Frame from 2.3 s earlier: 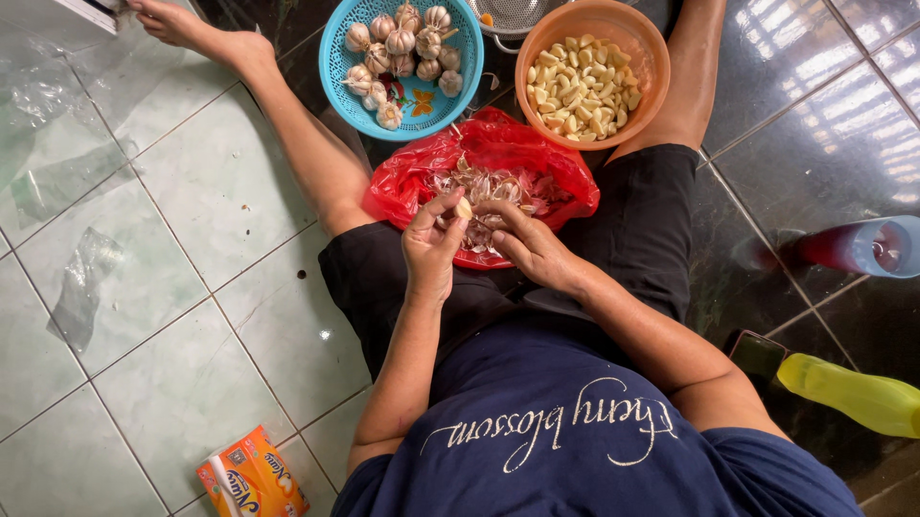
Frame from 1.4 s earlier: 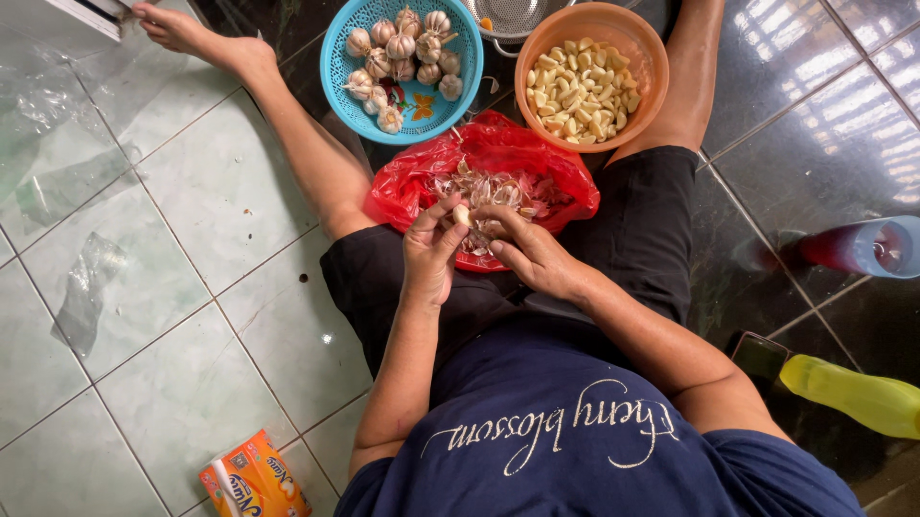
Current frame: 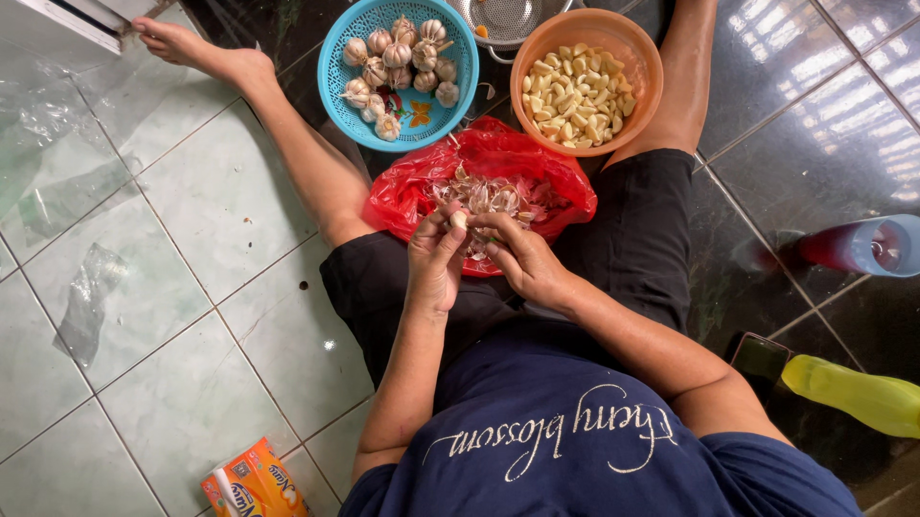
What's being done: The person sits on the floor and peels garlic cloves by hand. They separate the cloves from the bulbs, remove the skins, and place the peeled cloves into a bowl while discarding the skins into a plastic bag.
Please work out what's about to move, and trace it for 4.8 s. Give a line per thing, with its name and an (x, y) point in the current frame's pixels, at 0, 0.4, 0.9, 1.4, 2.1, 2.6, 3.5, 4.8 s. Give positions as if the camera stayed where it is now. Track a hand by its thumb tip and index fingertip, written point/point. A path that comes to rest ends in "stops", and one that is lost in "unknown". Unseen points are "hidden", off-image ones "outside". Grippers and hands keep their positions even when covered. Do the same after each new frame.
right hand: (481, 242)/(462, 215) (504, 219)/(485, 201) (496, 244)/(473, 225) (492, 243)/(472, 223) (493, 241)/(467, 216) (496, 237)/(474, 220) (494, 245)/(471, 220) (497, 246)/(474, 215)

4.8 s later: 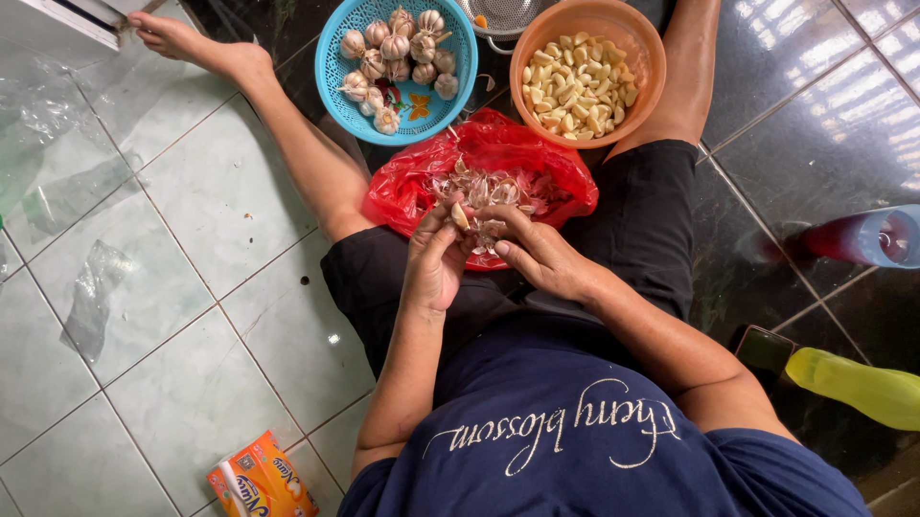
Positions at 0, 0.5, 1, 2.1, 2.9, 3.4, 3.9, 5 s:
left hand: (455, 224)/(457, 195) (460, 220)/(462, 195) (459, 222)/(459, 198) (457, 225)/(461, 205) (464, 224)/(468, 208) (478, 232)/(472, 204) (469, 228)/(461, 208) (459, 215)/(456, 201)
right hand: (495, 241)/(471, 210) (489, 238)/(468, 204) (488, 241)/(468, 205) (488, 245)/(466, 212) (498, 225)/(482, 197) (494, 222)/(474, 194) (485, 236)/(467, 193) (485, 229)/(469, 202)

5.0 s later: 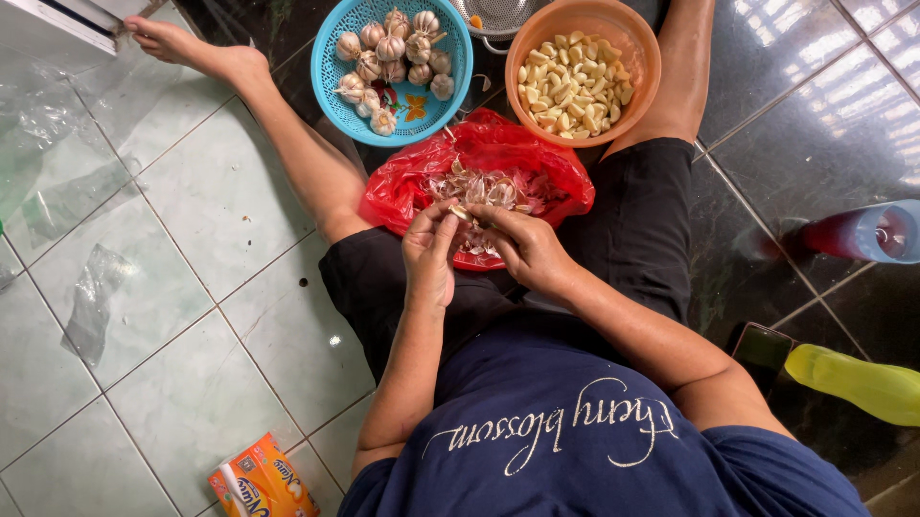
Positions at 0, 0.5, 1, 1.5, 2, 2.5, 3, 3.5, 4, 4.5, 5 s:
large garlic clove: (459, 213) (456, 215) (454, 216) (463, 216) (456, 212) (492, 135) hidden hidden hidden hidden hidden
left hand: (455, 216)/(452, 202) (464, 220)/(457, 202) (455, 221)/(454, 203) (460, 224)/(459, 203) (462, 217)/(456, 195) (497, 143)/(501, 107) (473, 184)/(473, 173) (470, 188)/(470, 179) (474, 189)/(474, 182) (484, 192)/(481, 190) (480, 195)/(477, 187)
right hand: (480, 229)/(464, 203) (485, 225)/(465, 203) (491, 235)/(469, 215) (486, 226)/(473, 209) (505, 201)/(495, 179) (516, 206)/(506, 194) (509, 215)/(504, 203) (503, 207)/(488, 189) (504, 206)/(488, 192) (504, 198)/(492, 191) (502, 204)/(489, 199)

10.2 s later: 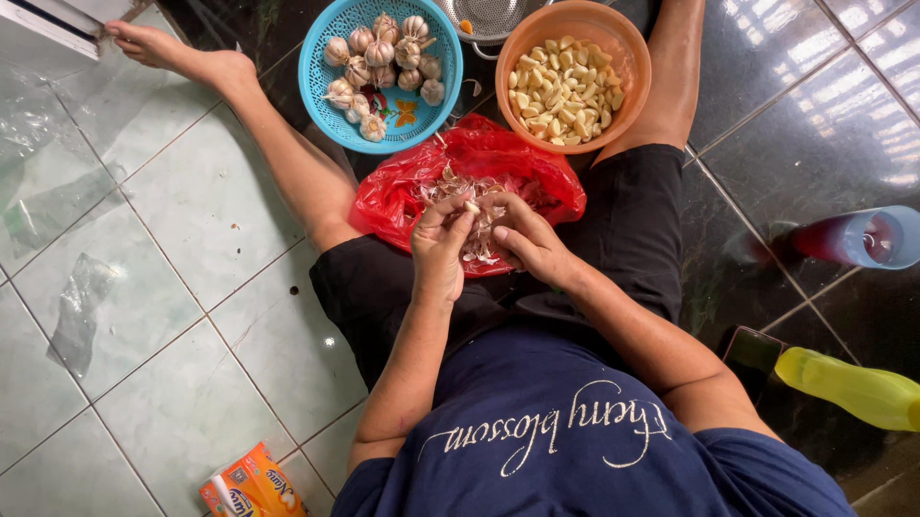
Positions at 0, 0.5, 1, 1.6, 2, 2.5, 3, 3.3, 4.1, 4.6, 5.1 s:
right hand: (496, 230)/(480, 208) (496, 223)/(478, 204) (496, 226)/(479, 206) (498, 226)/(482, 213) (498, 225)/(483, 212) (503, 214)/(486, 206) (504, 214)/(486, 197) (498, 229)/(479, 212) (496, 228)/(477, 210) (502, 223)/(481, 204) (506, 211)/(486, 196)

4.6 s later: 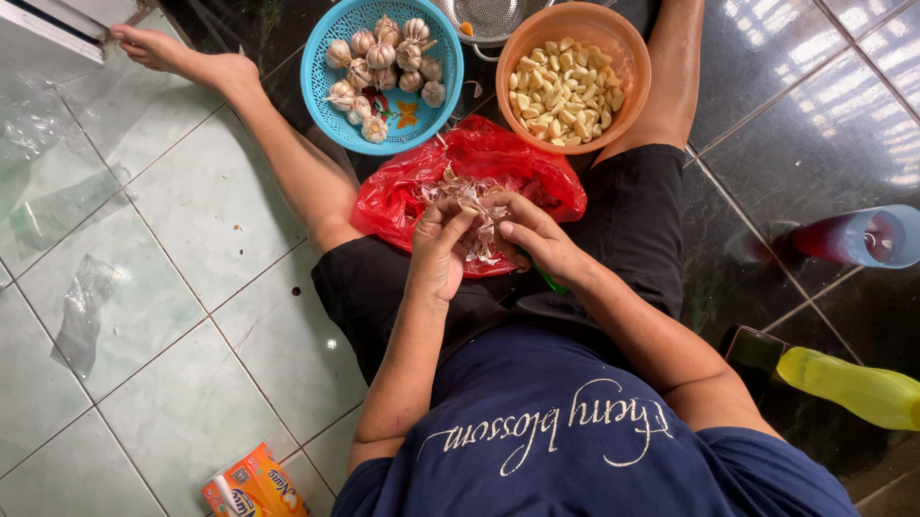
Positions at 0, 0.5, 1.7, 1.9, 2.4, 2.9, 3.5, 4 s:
small garlic clove: (470, 208) (478, 213) (476, 213) (474, 212) (477, 209) (473, 209) (495, 157) hidden
green-handled knife: (543, 273) (545, 270) (541, 264) (540, 268) (535, 261) (541, 260) (517, 278) (508, 273)
left hand: (473, 211)/(465, 205) (478, 218)/(473, 206) (478, 219)/(472, 210) (474, 216)/(468, 209) (474, 215)/(469, 206) (472, 216)/(466, 203) (480, 165)/(482, 152) (334, 135)/(322, 120)
right hand: (502, 224)/(481, 205) (507, 211)/(487, 197) (505, 211)/(489, 201) (502, 222)/(482, 202) (506, 213)/(487, 204) (508, 205)/(491, 190) (489, 229)/(479, 221) (471, 244)/(474, 226)

